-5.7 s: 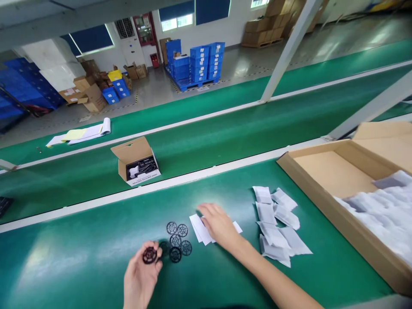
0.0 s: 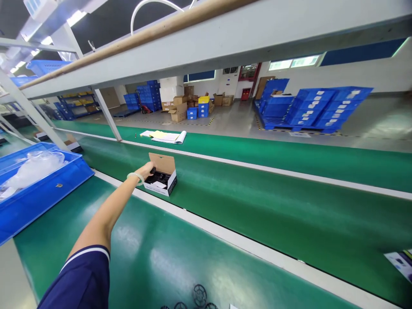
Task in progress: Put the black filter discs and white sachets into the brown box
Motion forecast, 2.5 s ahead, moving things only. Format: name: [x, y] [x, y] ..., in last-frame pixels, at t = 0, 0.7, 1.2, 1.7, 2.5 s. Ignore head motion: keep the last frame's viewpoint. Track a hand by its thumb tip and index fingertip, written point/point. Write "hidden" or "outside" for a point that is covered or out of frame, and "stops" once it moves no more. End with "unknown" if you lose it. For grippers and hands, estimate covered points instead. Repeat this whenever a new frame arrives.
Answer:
white sachet: hidden hidden [201, 193] [184, 186] [206, 194]

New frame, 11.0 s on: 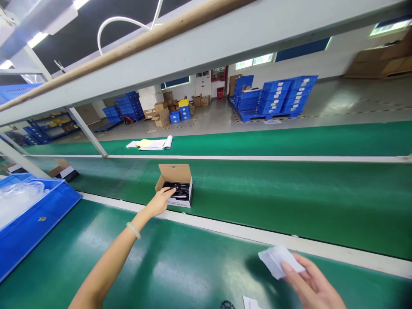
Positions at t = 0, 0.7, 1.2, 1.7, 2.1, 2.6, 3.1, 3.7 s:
white sachet: [279, 261] [182, 189] [194, 192] [201, 193] [218, 195] stops
left hand: [164, 201]/[176, 190] [145, 253]/[151, 239] [145, 251]/[150, 239] [145, 249]/[149, 237] outside/[180, 305] outside outside outside
right hand: [277, 253]/[276, 247] [185, 186]/[184, 185] [198, 195]/[196, 190] [201, 194]/[204, 194] outside/[275, 294] outside outside outside

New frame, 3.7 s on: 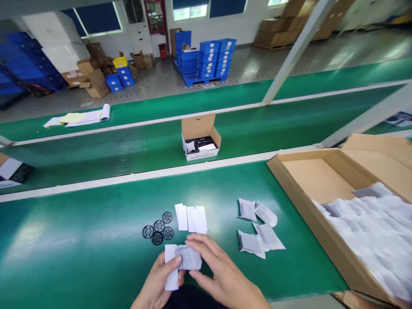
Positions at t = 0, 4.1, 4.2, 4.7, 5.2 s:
white sachet: [189, 257] [155, 165] [123, 158] [99, 161] [119, 159]
left hand: [182, 257]/[183, 263] [76, 194]/[79, 190] [81, 204]/[81, 199] [88, 205]/[89, 200] [87, 205]/[87, 199]
right hand: [196, 271]/[182, 247] [144, 163]/[152, 159] [109, 155]/[115, 152] [95, 158]/[93, 156] [109, 160]/[106, 162]

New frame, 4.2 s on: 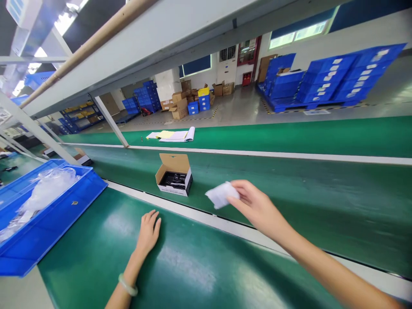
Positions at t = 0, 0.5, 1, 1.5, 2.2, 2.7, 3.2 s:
white sachet: [222, 195] [179, 177] [196, 180] stops
left hand: [160, 221]/[161, 214] [163, 224]/[164, 216] [163, 224]/[163, 215] outside/[247, 305] outside outside outside
right hand: [228, 197]/[226, 190] [180, 174]/[178, 171] [200, 187]/[195, 187] outside outside outside outside

